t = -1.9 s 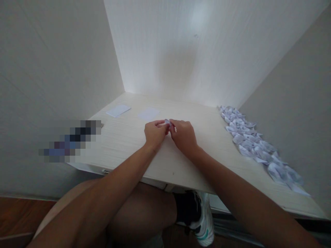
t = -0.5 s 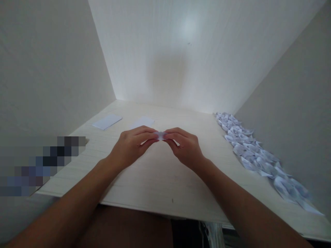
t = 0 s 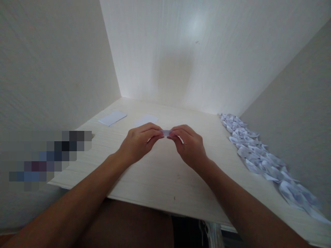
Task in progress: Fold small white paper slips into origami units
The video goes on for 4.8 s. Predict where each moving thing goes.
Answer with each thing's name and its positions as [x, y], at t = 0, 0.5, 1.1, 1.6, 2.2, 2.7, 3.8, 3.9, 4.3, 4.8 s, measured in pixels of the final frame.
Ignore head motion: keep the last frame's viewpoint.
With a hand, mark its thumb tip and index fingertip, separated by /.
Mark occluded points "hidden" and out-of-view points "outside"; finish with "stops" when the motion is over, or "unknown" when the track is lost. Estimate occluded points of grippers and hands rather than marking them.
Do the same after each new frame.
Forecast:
folded white paper origami unit: [166, 133] [166, 133] [168, 130] [166, 133] [165, 132] [165, 136] [172, 143] [172, 145] [190, 159] [287, 200]
left hand: [163, 134]/[164, 136] [163, 134]/[164, 136] [166, 132]/[166, 130] [165, 133]/[165, 134] [163, 132]/[162, 134] [161, 138]/[161, 137] [172, 150]/[178, 132] [173, 153]/[179, 135] [187, 170]/[191, 144] [193, 190]/[202, 186]
right hand: [170, 134]/[169, 138] [172, 134]/[169, 138] [173, 133]/[169, 137] [170, 134]/[167, 134] [170, 134]/[167, 136] [165, 139]/[167, 140] [171, 147]/[174, 148] [172, 150]/[176, 151] [195, 165]/[195, 165] [284, 199]/[277, 196]

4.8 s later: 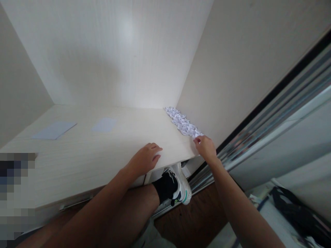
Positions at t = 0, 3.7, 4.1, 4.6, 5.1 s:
left hand: [158, 154]/[162, 150] [160, 158]/[158, 157] stops
right hand: [196, 140]/[195, 140] [46, 138]/[35, 136] [17, 158]/[2, 159] [9, 160]/outside [16, 156]/outside

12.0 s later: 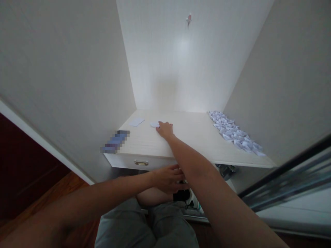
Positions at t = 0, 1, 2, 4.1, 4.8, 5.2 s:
white paper slip: [155, 125] [169, 119] [170, 118] [161, 112] [173, 117] [175, 122]
white paper slip: hidden hidden [170, 124] hidden [155, 117] [155, 117]
right hand: [157, 127]/[158, 123] [172, 118]/[171, 119] [174, 119]/[175, 118] [172, 114]/[172, 108] [177, 122]/[175, 123] [177, 121]/[179, 120]

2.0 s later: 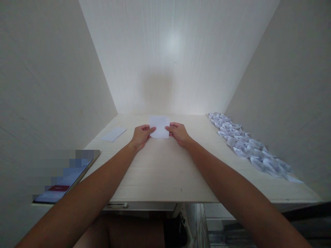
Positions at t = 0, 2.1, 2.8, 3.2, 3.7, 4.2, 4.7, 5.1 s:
white paper slip: [160, 127] [146, 119] [163, 127] [166, 133] [165, 137] stops
white paper slip: [160, 136] hidden [136, 129] stops
left hand: [157, 127]/[153, 127] [145, 118]/[143, 119] [161, 126]/[157, 124] [168, 133]/[165, 128] [169, 132]/[166, 126] [167, 130]/[164, 126] stops
right hand: [165, 127]/[166, 125] [162, 120]/[161, 111] [170, 134]/[167, 135] [170, 131]/[172, 129] stops

